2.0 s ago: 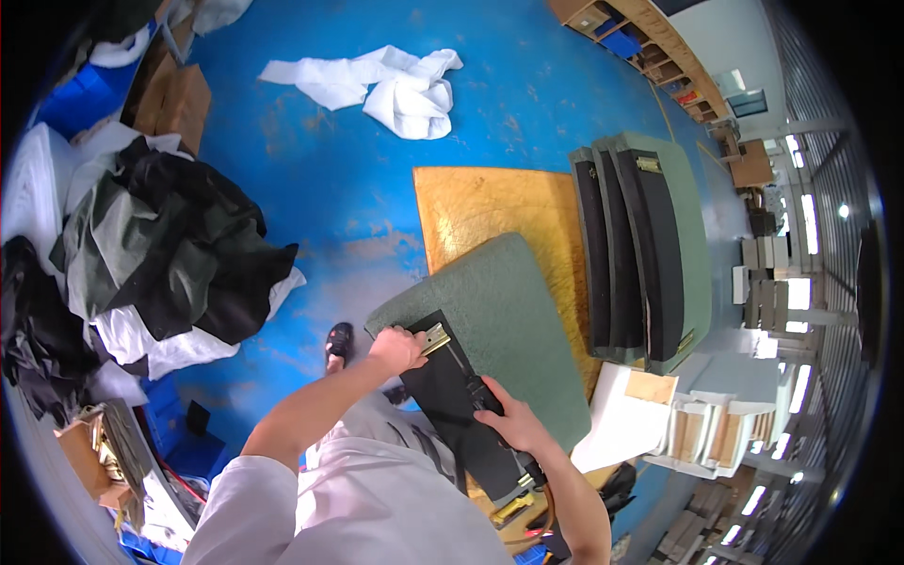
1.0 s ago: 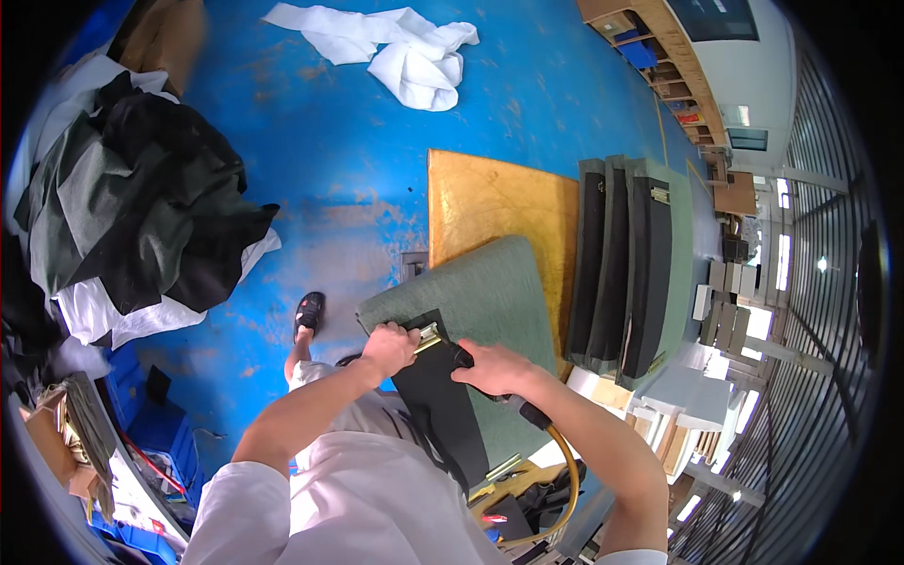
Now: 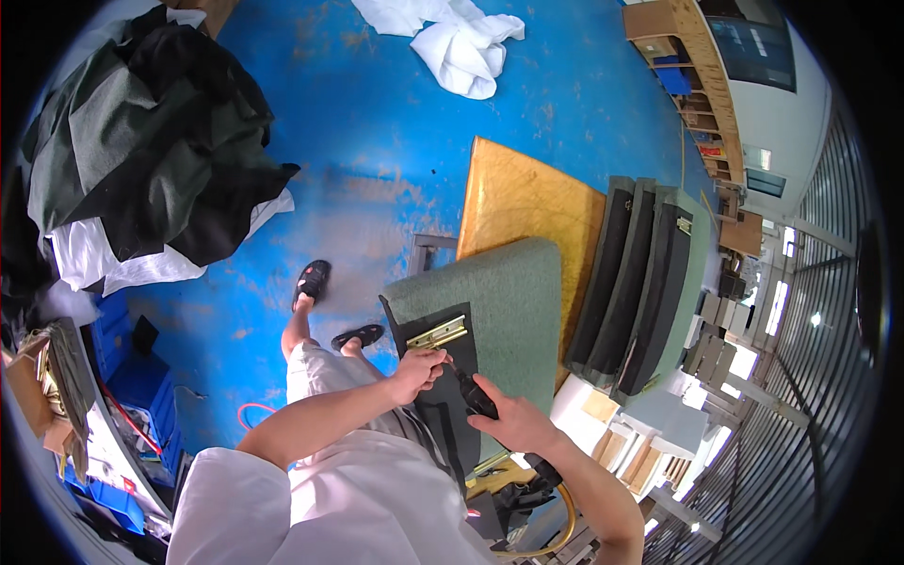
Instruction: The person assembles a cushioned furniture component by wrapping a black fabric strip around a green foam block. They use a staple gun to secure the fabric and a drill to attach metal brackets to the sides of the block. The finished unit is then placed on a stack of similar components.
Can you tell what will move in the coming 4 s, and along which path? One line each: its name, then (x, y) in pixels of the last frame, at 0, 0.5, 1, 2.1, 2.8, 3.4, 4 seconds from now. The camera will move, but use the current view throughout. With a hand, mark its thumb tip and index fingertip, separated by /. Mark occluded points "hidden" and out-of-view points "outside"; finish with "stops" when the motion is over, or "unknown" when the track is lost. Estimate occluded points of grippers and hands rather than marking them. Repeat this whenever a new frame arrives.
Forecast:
black pneumatic screwdriver: (483, 404) (480, 391) (467, 384) (474, 388) (471, 389) (444, 438) (447, 447)
left hand: (444, 351)/(449, 363) (440, 340)/(441, 356) (427, 334)/(436, 349) (409, 345)/(401, 325) (411, 342)/(402, 323) (376, 356)/(377, 352) (415, 344)/(415, 342)
right hand: (473, 423)/(483, 376) (469, 409)/(478, 363) (453, 401)/(460, 355) (459, 403)/(471, 361) (454, 401)/(468, 358) (438, 459)/(450, 414) (439, 467)/(451, 417)

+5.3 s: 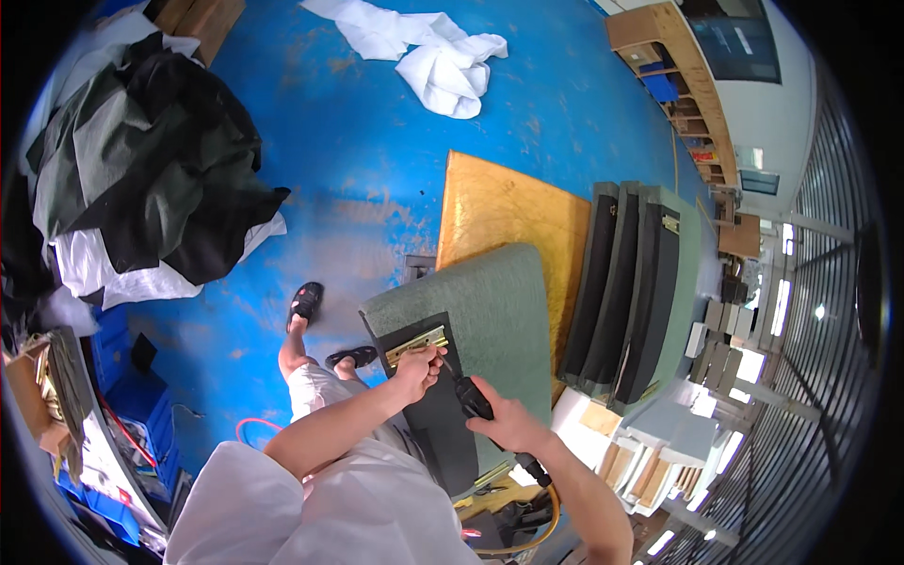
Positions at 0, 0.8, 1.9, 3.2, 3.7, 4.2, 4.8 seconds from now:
green upholstered panel with black strip: (466, 356) (466, 356) (466, 356) (466, 356) (466, 356) (465, 364) (436, 338)
black pneumatic screwdriver: (479, 405) (460, 381) (453, 458) (410, 385) (424, 399) (472, 500) (448, 538)
left hand: (433, 344)/(444, 353) (429, 360)/(438, 360) (390, 372)/(391, 377) (391, 318)/(379, 299) (398, 337)/(373, 299) (363, 343)/(339, 305) (337, 311)/(323, 285)
right hand: (471, 425)/(478, 377) (462, 411)/(472, 363) (432, 477)/(442, 431) (437, 424)/(447, 378) (436, 435)/(446, 386) (415, 491)/(445, 473) (419, 520)/(425, 524)

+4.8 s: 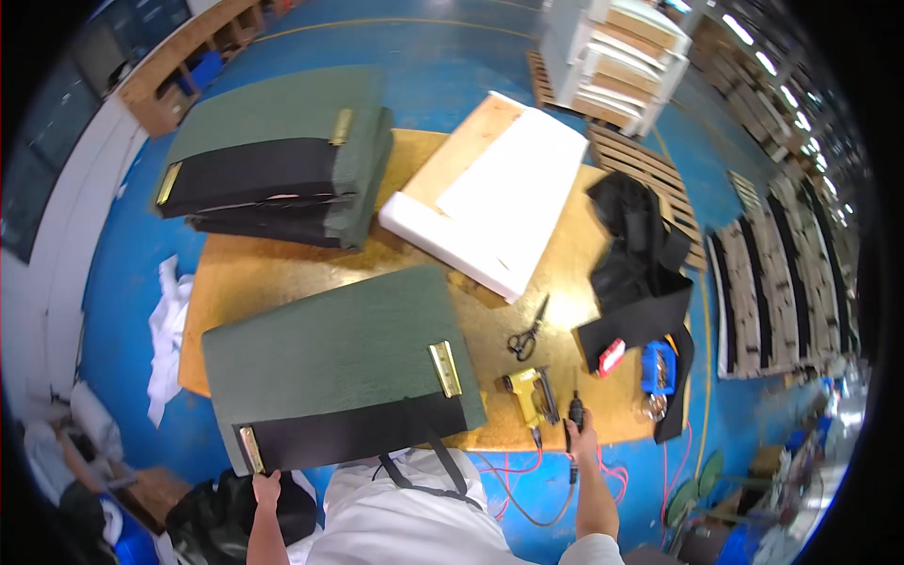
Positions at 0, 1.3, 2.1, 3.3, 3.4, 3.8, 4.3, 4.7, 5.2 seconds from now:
green upholstered panel with black strip: (343, 370) (263, 369) (129, 406) (103, 410) (103, 410) hidden hidden hidden hidden
black pneumatic screwdriver: (576, 420) hidden hidden hidden hidden (579, 395) stops
left hand: (277, 470)/(264, 473) (190, 408)/(212, 411) (141, 496)/(148, 490) (134, 416)/(137, 423) (135, 400)/(137, 405) (153, 308)/(158, 306) (200, 201)/(196, 175) (214, 220)/(207, 193) (365, 411)/(360, 407)
right hand: (568, 423)/(584, 410) (320, 308)/(329, 310) (91, 321)/(96, 321) (205, 389)/(209, 389) (200, 402)/(204, 401) (217, 418)/(222, 421) (266, 486)/(269, 488) (350, 506)/(349, 506) (474, 415)/(470, 413)

